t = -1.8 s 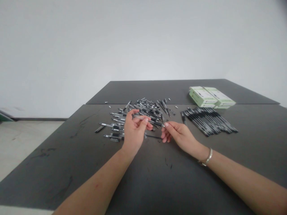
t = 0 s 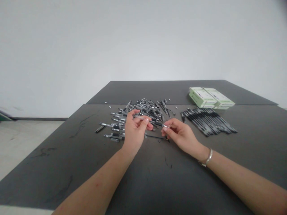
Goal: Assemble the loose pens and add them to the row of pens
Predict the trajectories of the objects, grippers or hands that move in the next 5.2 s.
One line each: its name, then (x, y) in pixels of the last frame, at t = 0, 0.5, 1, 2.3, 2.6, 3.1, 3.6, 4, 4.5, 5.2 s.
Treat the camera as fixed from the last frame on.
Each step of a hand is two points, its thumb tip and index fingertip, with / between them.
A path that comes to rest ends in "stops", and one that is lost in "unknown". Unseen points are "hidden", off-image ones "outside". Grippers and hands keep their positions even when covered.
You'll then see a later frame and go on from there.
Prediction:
clear pen barrel with black grip: (149, 121) (149, 121) (149, 121) (149, 120) (149, 121) (145, 118) (140, 116) stops
left hand: (149, 118)/(140, 112) (150, 119)/(141, 112) (150, 119)/(141, 112) (150, 119)/(141, 112) (150, 119)/(141, 112) (146, 117)/(138, 111) (140, 114)/(131, 109) stops
right hand: (164, 129)/(164, 129) (164, 129)/(164, 131) (165, 127)/(163, 132) (163, 130)/(162, 128) (165, 126)/(165, 135) (165, 127)/(163, 131) (169, 127)/(167, 126) (160, 125)/(157, 125) (150, 125)/(150, 125) (155, 124)/(154, 125)

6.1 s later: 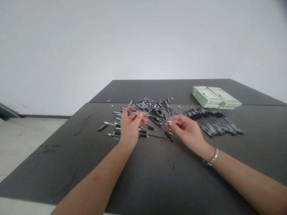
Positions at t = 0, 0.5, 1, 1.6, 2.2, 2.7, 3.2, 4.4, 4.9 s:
clear pen barrel with black grip: (143, 115) (144, 116) (148, 118) (149, 119) stops
left hand: (144, 114)/(135, 108) (146, 115)/(137, 109) (150, 117)/(141, 111) (151, 117)/(142, 111) (151, 118)/(142, 112) stops
right hand: (169, 123)/(169, 122) (168, 125)/(168, 123) (167, 125)/(166, 126) (167, 126)/(166, 130) (168, 124)/(167, 133) (167, 125)/(168, 135) (168, 124)/(168, 135) (168, 124)/(167, 134) (168, 124)/(168, 132)

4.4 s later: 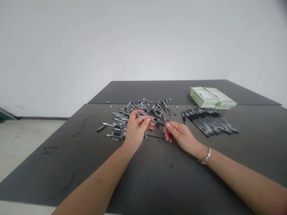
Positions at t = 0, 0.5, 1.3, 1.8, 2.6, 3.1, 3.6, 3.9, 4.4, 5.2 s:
clear pen barrel with black grip: (150, 120) (149, 120) (146, 117) (146, 118) (147, 119) (140, 115) (139, 115) (140, 115) (140, 116) (143, 115)
silver cone pen tip: (170, 99) (170, 99) (170, 99) (170, 99) (170, 99) (170, 99) (170, 99) (170, 99) (169, 104) (167, 120)
left hand: (151, 119)/(143, 113) (150, 119)/(142, 114) (144, 116)/(137, 112) (146, 116)/(138, 113) (146, 116)/(139, 114) (139, 113)/(133, 112) (138, 112)/(132, 112) (138, 112)/(132, 112) (138, 113)/(133, 113) (142, 114)/(136, 112)
right hand: (165, 124)/(165, 134) (166, 124)/(166, 132) (167, 123)/(167, 129) (165, 123)/(164, 127) (163, 124)/(164, 129) (168, 127)/(164, 126) (169, 122)/(164, 120) (173, 101)/(171, 102) unknown

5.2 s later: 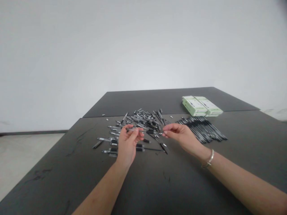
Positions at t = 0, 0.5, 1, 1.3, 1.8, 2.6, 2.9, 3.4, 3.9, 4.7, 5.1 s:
clear pen barrel with black grip: (140, 130) (144, 132) (144, 132) (147, 133) (148, 134) (149, 135) (149, 135) (149, 135) (149, 135) (146, 133) (147, 134)
silver cone pen tip: (163, 133) (165, 134) (165, 135) (164, 137) (164, 137) (167, 139) (167, 139) (165, 139) (165, 139) (173, 141) hidden
left hand: (139, 130)/(133, 127) (142, 131)/(135, 128) (143, 131)/(136, 128) (145, 132)/(138, 129) (147, 133)/(139, 130) (148, 134)/(141, 131) (147, 134)/(141, 130) (148, 134)/(141, 131) (148, 134)/(141, 131) (145, 132)/(138, 129) (144, 132)/(138, 126)
right hand: (164, 133)/(164, 131) (165, 136)/(164, 134) (165, 138)/(164, 136) (163, 141)/(163, 138) (165, 136)/(163, 145) (163, 142)/(163, 145) (164, 142)/(164, 147) (165, 137)/(168, 152) (165, 138)/(167, 150) (168, 138)/(167, 141) (162, 139)/(166, 145)

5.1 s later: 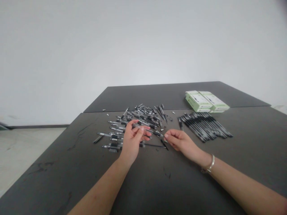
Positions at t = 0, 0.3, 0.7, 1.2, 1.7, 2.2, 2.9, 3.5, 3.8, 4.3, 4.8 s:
clear pen barrel with black grip: (147, 130) (140, 127) (126, 125) (135, 125) (147, 130) (153, 133) (180, 105) stops
thin black ink refill: (152, 132) (154, 132) (162, 127) (158, 132) (155, 134) (152, 136) (146, 134) (145, 130) (146, 130) (152, 133) (159, 129)
left hand: (145, 127)/(138, 122) (137, 124)/(132, 121) (121, 120)/(117, 120) (130, 120)/(127, 121) (140, 123)/(139, 124) (146, 126)/(144, 125) (147, 130)/(143, 125) (143, 129)/(140, 124) (137, 129)/(140, 123) (141, 134)/(144, 134) (143, 138)/(147, 139)
right hand: (163, 135)/(167, 142) (167, 133)/(171, 139) (171, 128)/(174, 134) (168, 133)/(169, 139) (167, 136)/(167, 140) (162, 136)/(161, 140) (185, 108)/(185, 110) (172, 116)/(172, 117) (159, 139)/(159, 139) (163, 141)/(164, 142) (170, 136)/(169, 137)

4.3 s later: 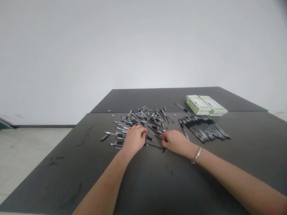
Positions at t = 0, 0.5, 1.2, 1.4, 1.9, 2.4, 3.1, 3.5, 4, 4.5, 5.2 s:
clear pen barrel with black grip: hidden (145, 138) (150, 128) (150, 128) (152, 128) (156, 134) (156, 135) (155, 133) (156, 133) (157, 134) (158, 136)
thin black ink refill: (155, 133) (162, 129) (171, 128) (171, 128) (172, 127) (163, 135) (160, 135) hidden hidden hidden hidden
left hand: (144, 134)/(148, 133) (146, 138)/(150, 138) (149, 131)/(157, 125) (148, 132)/(159, 125) (148, 133)/(160, 126) (155, 138)/(164, 133) (156, 139)/(165, 134) (154, 138)/(164, 132) (155, 138)/(165, 132) (156, 139)/(166, 134) (158, 141)/(167, 136)
right hand: (165, 140)/(166, 142) (172, 136)/(171, 137) (183, 126)/(179, 127) (183, 126)/(180, 126) (184, 125)/(181, 126) (171, 136)/(172, 135) (172, 135)/(172, 132) (172, 137)/(171, 134) (171, 134)/(169, 133) (170, 137)/(168, 135) (169, 136)/(171, 144)

